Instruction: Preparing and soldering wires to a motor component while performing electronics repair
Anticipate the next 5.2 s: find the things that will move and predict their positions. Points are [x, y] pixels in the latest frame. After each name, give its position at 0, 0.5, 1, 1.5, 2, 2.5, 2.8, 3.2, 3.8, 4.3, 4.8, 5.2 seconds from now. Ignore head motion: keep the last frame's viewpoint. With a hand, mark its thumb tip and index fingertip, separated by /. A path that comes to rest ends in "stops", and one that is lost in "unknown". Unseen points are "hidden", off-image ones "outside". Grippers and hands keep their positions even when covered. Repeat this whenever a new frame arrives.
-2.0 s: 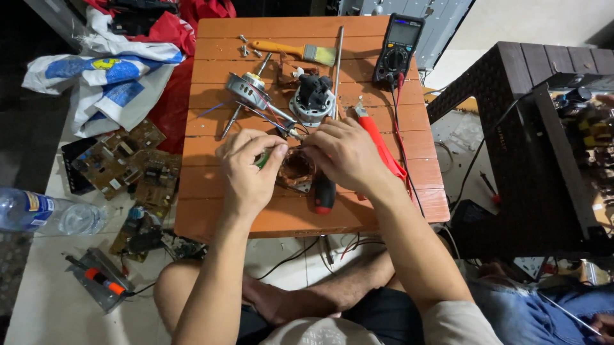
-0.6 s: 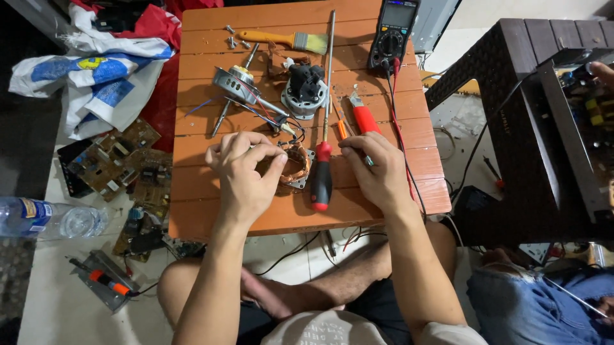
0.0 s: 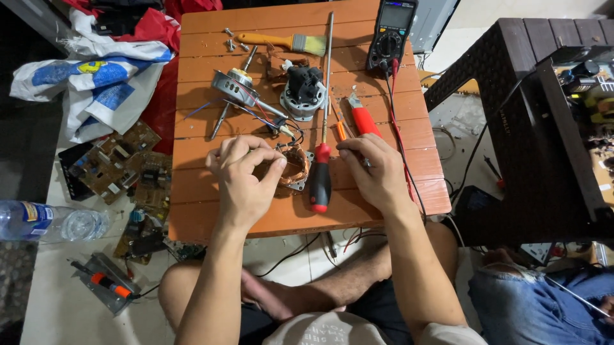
left hand: [283, 161]/[282, 162] [282, 157]/[282, 159] [283, 157]/[282, 159] [282, 161]/[282, 163] [282, 163]/[283, 164] [286, 162]/[287, 164] [291, 162]/[290, 165] [292, 167]/[290, 168] [291, 165]/[289, 168] [288, 161]/[290, 164] [296, 180]/[297, 177] [298, 177]/[300, 177]
right hand: [342, 150]/[338, 147] [340, 151]/[338, 147] [339, 152]/[337, 148] [339, 152]/[338, 148] [339, 153]/[339, 149] [335, 157]/[336, 151] [318, 174]/[319, 166] [311, 175]/[315, 169] [313, 176]/[315, 170] [323, 184]/[325, 180] [364, 216]/[361, 221] [356, 221]/[355, 226]

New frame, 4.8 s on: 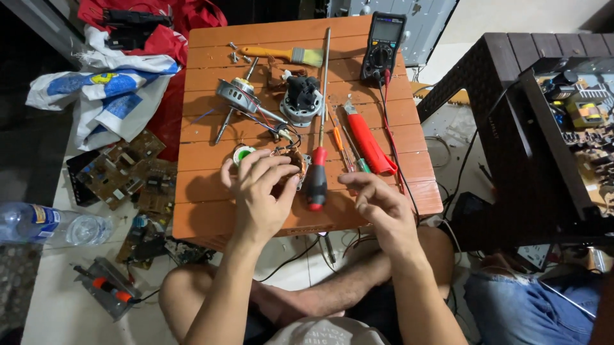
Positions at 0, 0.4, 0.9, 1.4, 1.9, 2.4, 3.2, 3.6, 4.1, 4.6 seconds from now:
left hand: [297, 175]/[299, 173] [299, 173]/[301, 173] [298, 177]/[299, 174] [292, 171]/[294, 171] [277, 158]/[279, 158] [275, 154]/[281, 159] [274, 156]/[277, 161] [268, 152]/[271, 160] [261, 152]/[264, 157] [271, 152]/[254, 139]
right hand: [360, 207]/[357, 212] [352, 211]/[352, 215] [319, 167]/[317, 172] [340, 163]/[328, 150] [299, 323]/[295, 309] [289, 332]/[280, 319] [267, 128]/[260, 123] [269, 113]/[264, 106] [265, 138]/[266, 138] [264, 141]/[264, 137]

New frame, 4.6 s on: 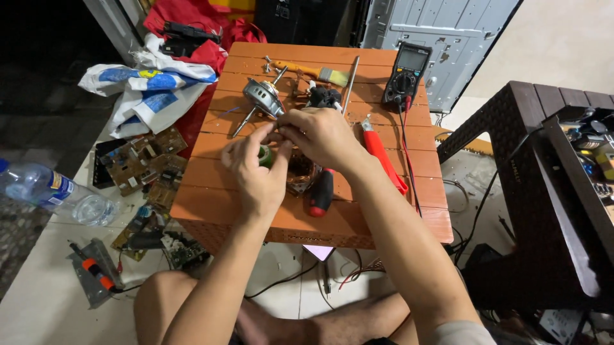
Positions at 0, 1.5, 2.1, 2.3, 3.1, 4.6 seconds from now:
thin wire strand: [278, 132] [309, 140] [312, 143] [316, 142] [312, 144] [309, 164]
left hand: [288, 144]/[274, 126] [293, 157]/[290, 158] [294, 161]/[292, 161] [298, 164]/[297, 162] [297, 160]/[295, 161] [307, 165]/[304, 166]
right hand: [283, 130]/[284, 127] [326, 116]/[324, 112] [332, 110]/[331, 107] [332, 112]/[331, 110] [329, 116]/[329, 120] [321, 169]/[327, 165]

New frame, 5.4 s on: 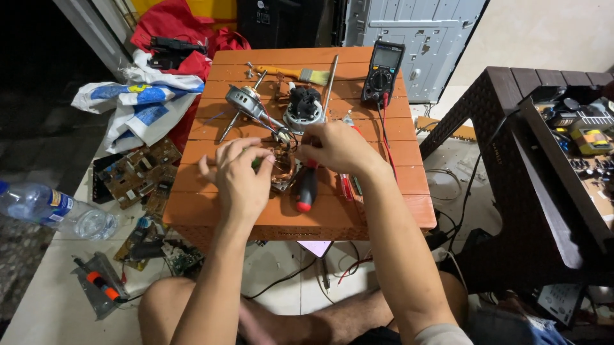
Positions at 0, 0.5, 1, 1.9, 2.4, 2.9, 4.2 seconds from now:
left hand: [272, 157]/[274, 157] [270, 161]/[269, 160] [264, 159]/[263, 159] [276, 161]/[273, 161] [290, 167]/[286, 165] [287, 167]/[287, 164] [298, 174]/[293, 171]
right hand: [304, 151]/[307, 149] [303, 144]/[310, 141] [303, 144]/[310, 141] [302, 145]/[308, 141] [303, 170]/[308, 165] [301, 178]/[311, 173] [314, 176]/[315, 185]

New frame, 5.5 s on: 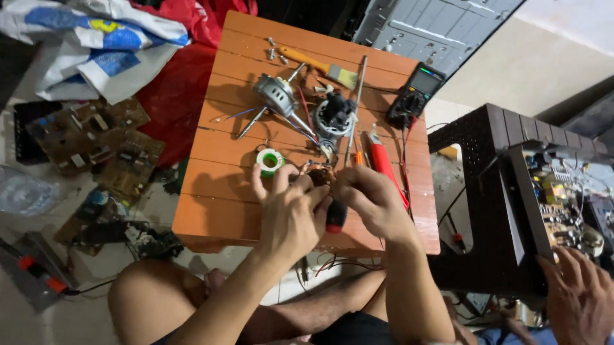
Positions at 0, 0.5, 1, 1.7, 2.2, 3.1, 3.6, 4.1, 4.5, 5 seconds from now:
copper-wound motor stator: [318, 178] [324, 195] [338, 200] [327, 188] [331, 193] [323, 185] stops
left hand: [330, 196]/[324, 194] [344, 186]/[333, 189] [348, 187]/[346, 180] [326, 179]/[331, 176] [327, 181]/[333, 175] [313, 181]/[317, 179] [311, 181]/[313, 181] [311, 182]/[315, 182] [311, 181]/[315, 182] [315, 187]/[319, 187]
right hand: [338, 191]/[336, 194] [345, 188]/[355, 181] [358, 179]/[365, 176] [346, 180]/[354, 176] [354, 176]/[358, 172] [357, 175]/[361, 173] [356, 176]/[360, 174] stops

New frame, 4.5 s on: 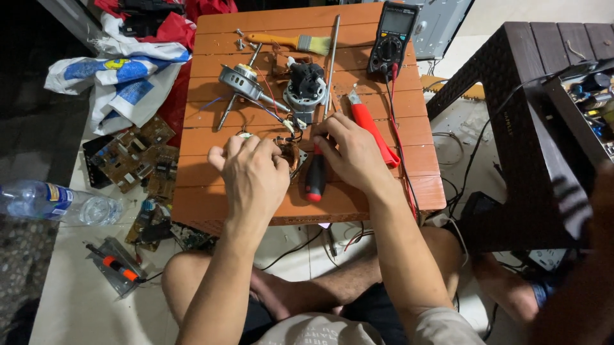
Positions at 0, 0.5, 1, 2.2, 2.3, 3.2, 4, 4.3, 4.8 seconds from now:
left hand: [274, 153]/[280, 153] [279, 158]/[284, 158] [279, 158]/[285, 157] [283, 164]/[288, 162] [284, 165]/[288, 162] [293, 160]/[289, 156] [214, 207]/[208, 200] [203, 297]/[188, 284] [209, 326]/[192, 315]
right hand: [315, 140]/[318, 135] [314, 141]/[316, 136] [303, 169]/[309, 159] [320, 171]/[319, 176] [316, 169]/[314, 175] [289, 155]/[293, 151] [439, 306]/[442, 297] [457, 312]/[468, 299] outside/[515, 337]

